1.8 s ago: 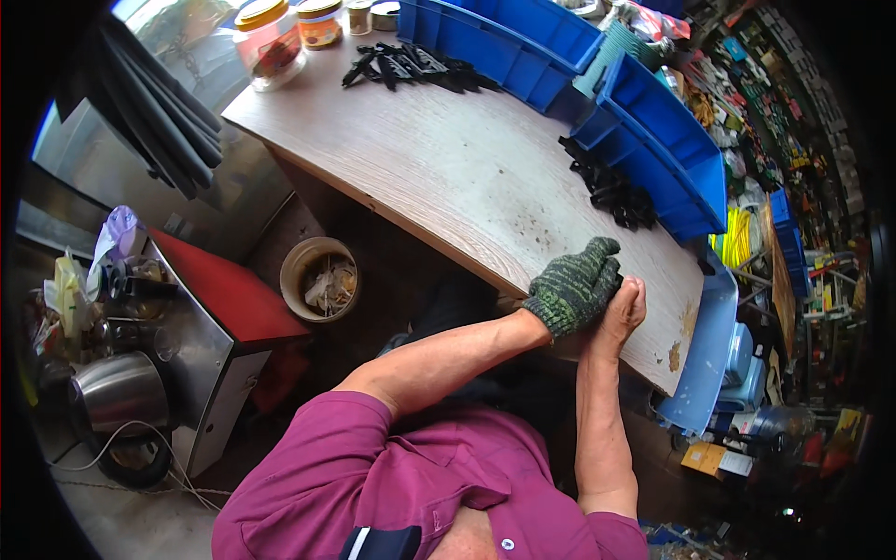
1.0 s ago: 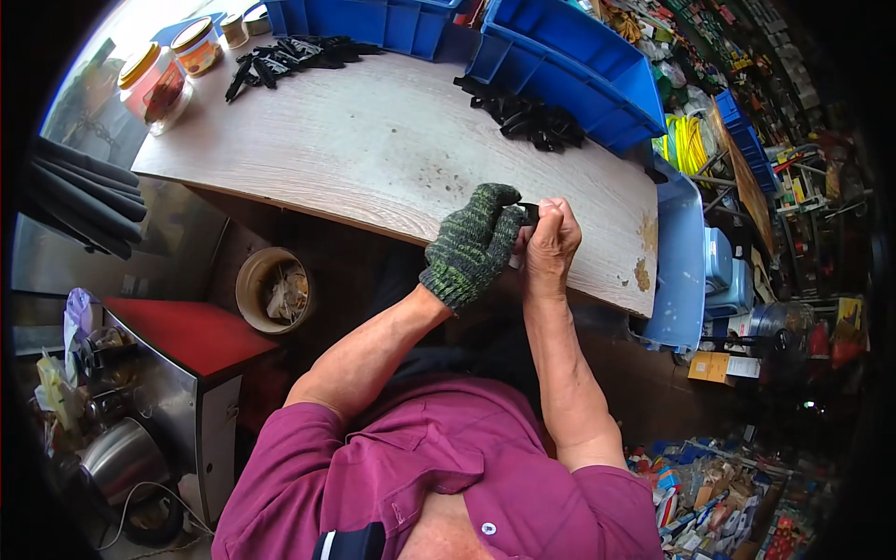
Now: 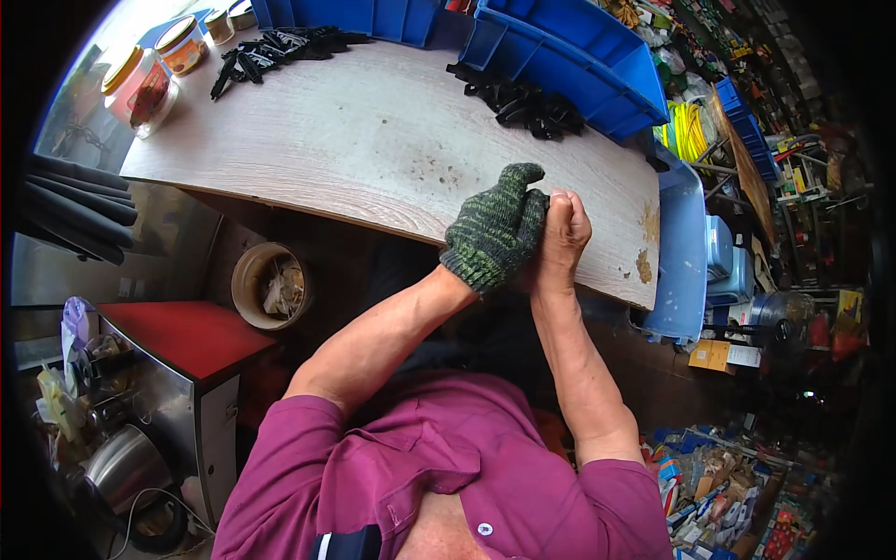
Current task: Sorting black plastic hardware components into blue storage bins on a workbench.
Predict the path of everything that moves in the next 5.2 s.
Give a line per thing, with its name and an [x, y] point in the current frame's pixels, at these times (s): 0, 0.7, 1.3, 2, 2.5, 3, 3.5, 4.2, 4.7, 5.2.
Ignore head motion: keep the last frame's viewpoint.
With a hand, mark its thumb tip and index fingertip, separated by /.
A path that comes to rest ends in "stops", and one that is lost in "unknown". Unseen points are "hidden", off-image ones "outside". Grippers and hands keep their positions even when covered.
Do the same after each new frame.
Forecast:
small black plastic clip: [608, 212] [670, 223] hidden hidden hidden hidden hidden hidden hidden hidden
long black plastic part: [593, 211] [659, 211] hidden hidden hidden hidden hidden hidden hidden hidden
small black plastic clip: hidden hidden hidden hidden [553, 133] [566, 151] [562, 167] [548, 165] [558, 167] [555, 172]
left hand: [529, 204]/[531, 174] [539, 209]/[538, 182] [541, 220]/[540, 190] [546, 229]/[547, 197] [548, 230]/[549, 199] [546, 221]/[545, 192] [553, 169]/[549, 149] [477, 121]/[467, 106] [226, 79]/[224, 82] [474, 166]/[474, 158]
right hand: [558, 191]/[549, 213] [678, 220]/[665, 224] [653, 180]/[655, 179] [639, 154]/[638, 162] [547, 142]/[557, 135] [566, 141]/[569, 154] [565, 156]/[564, 168] [564, 155]/[555, 175] [572, 157]/[561, 183] [572, 164]/[557, 186]

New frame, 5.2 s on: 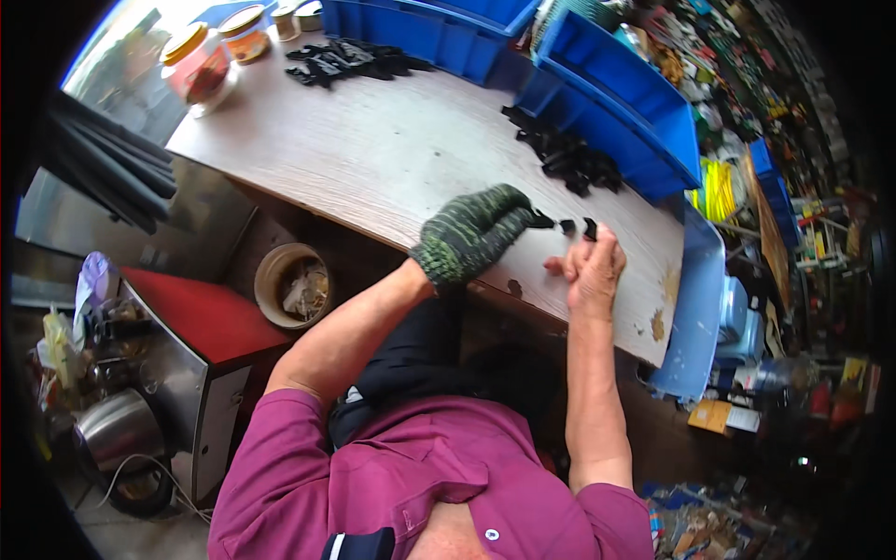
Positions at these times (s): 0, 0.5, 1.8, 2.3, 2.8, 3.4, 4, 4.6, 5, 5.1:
long black plastic part: [540, 220] [567, 234] hidden hidden hidden hidden hidden hidden hidden hidden
small black plastic clip: [567, 225] hidden [592, 248] [586, 255] [588, 255] [592, 257] [582, 263] [592, 269] [679, 274] hidden
long black plastic part: hidden hidden hidden hidden hidden [533, 233] [570, 267] [637, 267] [669, 267] hidden
left hand: [517, 213]/[517, 205] [558, 231]/[559, 216] [569, 257]/[590, 235] [452, 151]/[452, 140] [339, 99]/[344, 90] [516, 231]/[521, 221] [556, 258]/[558, 251] [580, 261]/[581, 243] [534, 243]/[535, 221] [535, 245]/[534, 222]
right hand: [606, 222]/[589, 242] [596, 230]/[584, 250] [606, 239]/[588, 253] [607, 244]/[588, 269] [606, 243]/[588, 267] [609, 252]/[593, 264] [601, 258]/[586, 269] [606, 264]/[593, 276] [694, 267]/[682, 273] [678, 253]/[668, 260]

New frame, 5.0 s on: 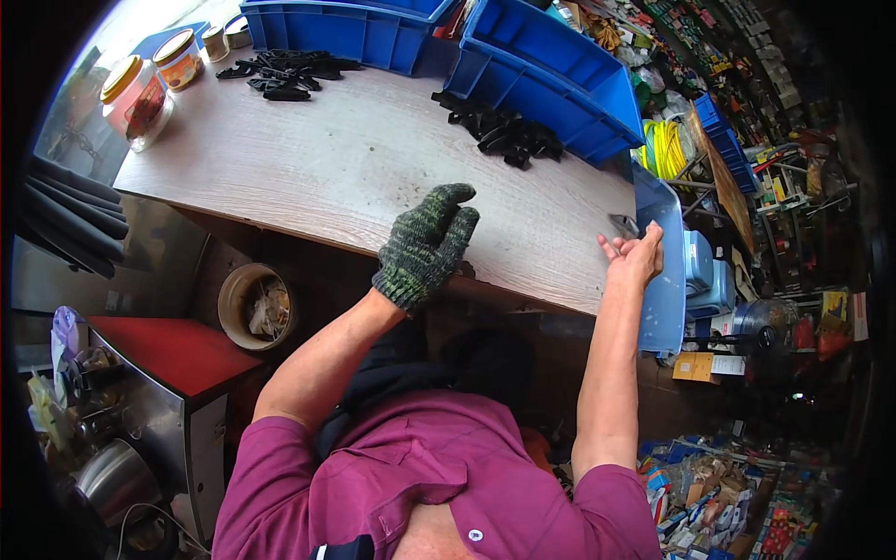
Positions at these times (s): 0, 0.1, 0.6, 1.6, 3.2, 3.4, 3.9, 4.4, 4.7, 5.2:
small black plastic clip: hidden hidden [517, 162] [491, 187] [505, 198] [501, 202] hidden hidden hidden hidden
left hand: [475, 220]/[473, 198] [477, 221]/[472, 198] [477, 224]/[475, 199] [483, 170]/[485, 170] [458, 210]/[458, 194] [468, 207]/[471, 195] [502, 213]/[499, 185] [506, 217]/[501, 188] [506, 222]/[503, 195] [508, 222]/[506, 196]
right hand: [646, 219]/[634, 226] [627, 208]/[619, 216] [525, 155]/[529, 164] [504, 181]/[491, 192] [522, 189]/[505, 212] [518, 191]/[503, 212] [529, 199]/[523, 222] [600, 185]/[593, 199] [521, 151]/[528, 162] [512, 156]/[521, 162]

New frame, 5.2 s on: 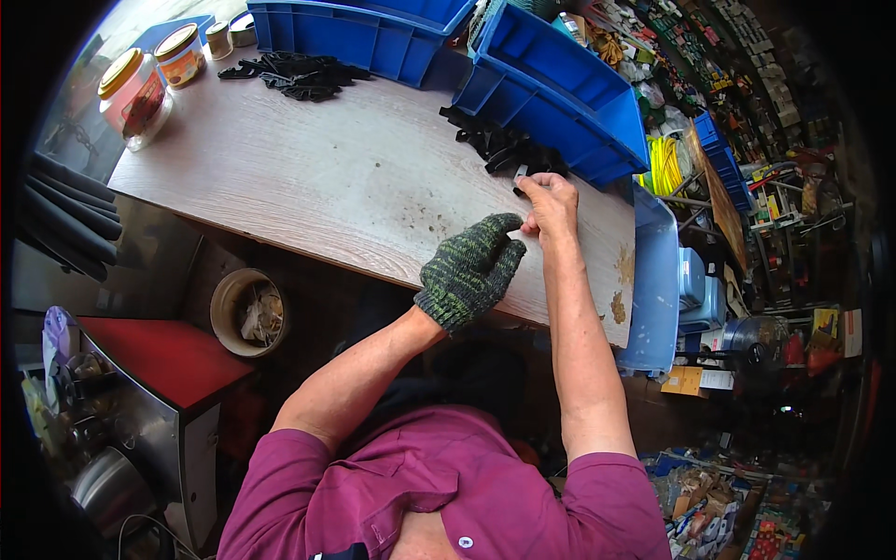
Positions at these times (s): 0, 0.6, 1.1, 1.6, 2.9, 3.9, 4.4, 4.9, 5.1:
small black plastic clip: [521, 188] [523, 201] [508, 213] [492, 227] [510, 222] [504, 232] [525, 238] [618, 245] hidden
long black plastic part: hidden hidden hidden hidden [485, 231] [488, 235] [507, 236] [611, 235] hidden
long black plastic part: hidden hidden hidden hidden [318, 85] [318, 85] [318, 85] [371, 125] [391, 142]
left hand: [515, 248]/[513, 221] [519, 216]/[511, 199] [487, 235]/[486, 214] [318, 111]/[324, 86] [464, 232]/[465, 215] [480, 242]/[477, 211] [433, 152]/[424, 124] [355, 125]/[358, 107] [371, 155]/[392, 137]
right hand: [519, 177]/[527, 182] [525, 203]/[523, 209] [507, 210]/[500, 230] [510, 210]/[498, 235] [526, 218]/[511, 229] [523, 222]/[512, 242] [539, 228]/[527, 246] [636, 239]/[622, 247] [594, 211]/[585, 224]

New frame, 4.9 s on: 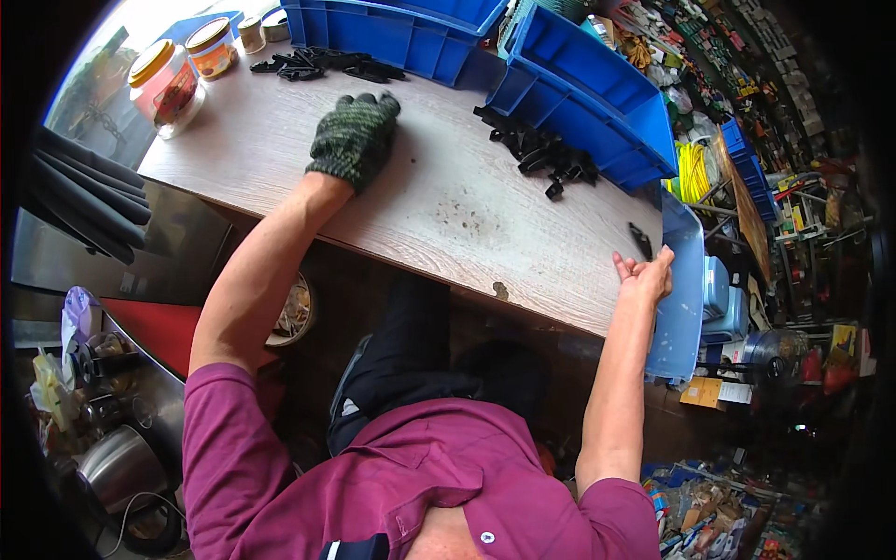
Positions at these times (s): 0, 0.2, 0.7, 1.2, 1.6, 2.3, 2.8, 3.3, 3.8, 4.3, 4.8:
small black plastic clip: [554, 190] [554, 190] [553, 191] [527, 212] [521, 210] [548, 219] [548, 223] [557, 228] [579, 231] [666, 270] hidden
long black plastic part: [405, 121] [425, 139] [442, 147] [424, 151] [424, 151] [472, 176] [531, 225] [535, 225] [560, 227] [661, 257] hidden
left hand: [389, 121]/[392, 104] [405, 151]/[426, 134] [440, 163]/[448, 143] [520, 211]/[525, 189] [524, 201]/[522, 191] [462, 187]/[457, 177] [518, 221]/[518, 207] [511, 174]/[502, 162] [493, 135]/[496, 126] [476, 116]/[482, 100] [498, 154]/[493, 148]
right hand: [663, 242]/[648, 250] [622, 213]/[613, 226] [555, 188]/[557, 196] [541, 202]/[536, 223] [544, 201]/[522, 206] [563, 208]/[550, 225] [564, 214]/[548, 226] [569, 219]/[558, 235] [592, 221]/[579, 237] [684, 269]/[672, 267] [617, 235]/[609, 238]

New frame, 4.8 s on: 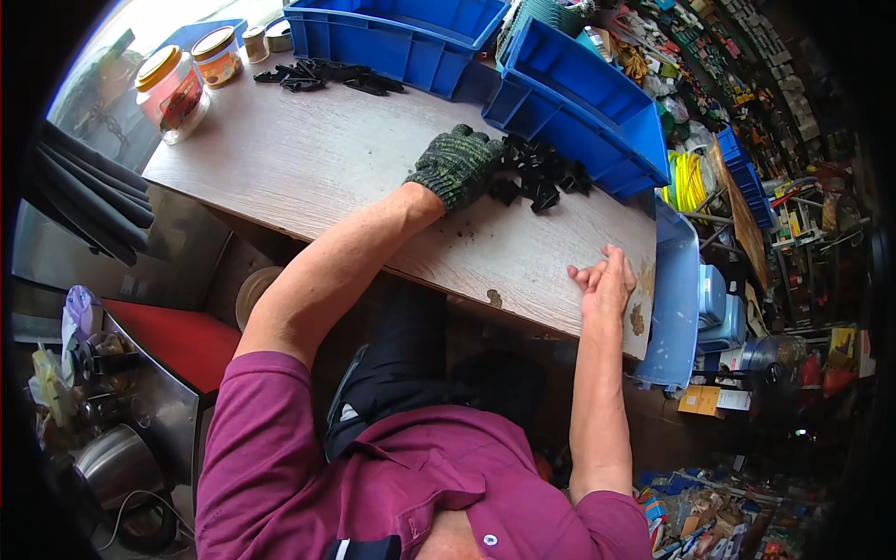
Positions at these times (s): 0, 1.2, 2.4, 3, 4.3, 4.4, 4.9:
long black plastic part: hidden hidden [404, 150] [524, 233] hidden hidden hidden
left hand: [494, 166]/[490, 160] [511, 217]/[509, 202] [396, 157]/[404, 141] [507, 231]/[507, 219] [526, 247]/[523, 226] [525, 247]/[524, 227] [540, 205]/[536, 191]
right hand: [611, 245]/[603, 248] [524, 211]/[513, 213] [547, 212]/[532, 227] [558, 221]/[538, 232] [553, 196]/[559, 211] [547, 193]/[554, 208] [552, 210]/[548, 220]

